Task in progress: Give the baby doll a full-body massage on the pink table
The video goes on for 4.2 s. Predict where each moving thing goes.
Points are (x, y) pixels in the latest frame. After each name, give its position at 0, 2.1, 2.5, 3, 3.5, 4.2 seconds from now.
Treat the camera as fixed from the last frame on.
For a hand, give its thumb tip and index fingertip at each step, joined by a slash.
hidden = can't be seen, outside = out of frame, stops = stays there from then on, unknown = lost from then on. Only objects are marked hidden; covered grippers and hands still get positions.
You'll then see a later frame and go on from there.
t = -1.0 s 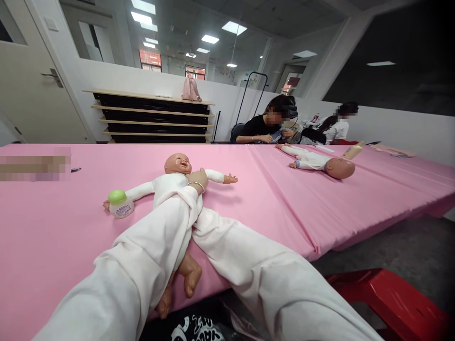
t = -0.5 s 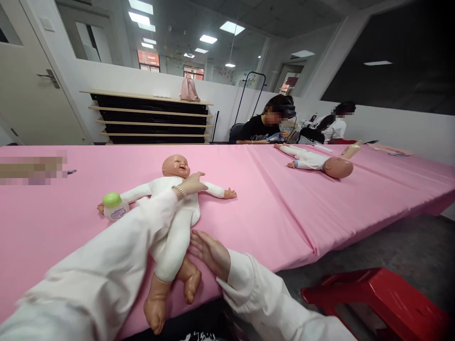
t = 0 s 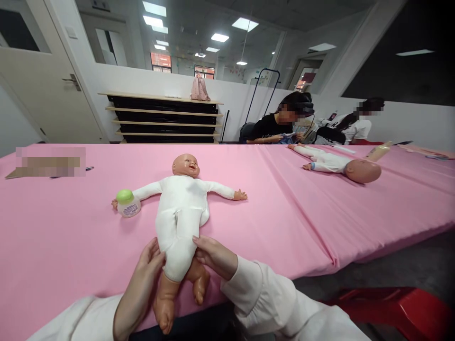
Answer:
baby doll with plain white cloth body: (183, 203) (192, 193) stops
left hand: (166, 247)/(162, 233) (175, 188)/(173, 181) (173, 189)/(172, 183) stops
right hand: (192, 235)/(182, 237) (203, 186)/(204, 179) (206, 183)/(207, 180) stops

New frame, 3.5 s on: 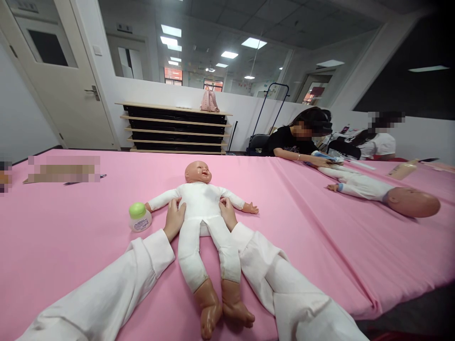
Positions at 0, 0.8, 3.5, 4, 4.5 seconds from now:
baby doll with plain white cloth body: (203, 207) (203, 208) hidden hidden (314, 206)
left hand: (184, 203)/(183, 199) (184, 203)/(183, 199) (192, 217)/(200, 220) (196, 218)/(202, 223) (196, 218)/(202, 223)

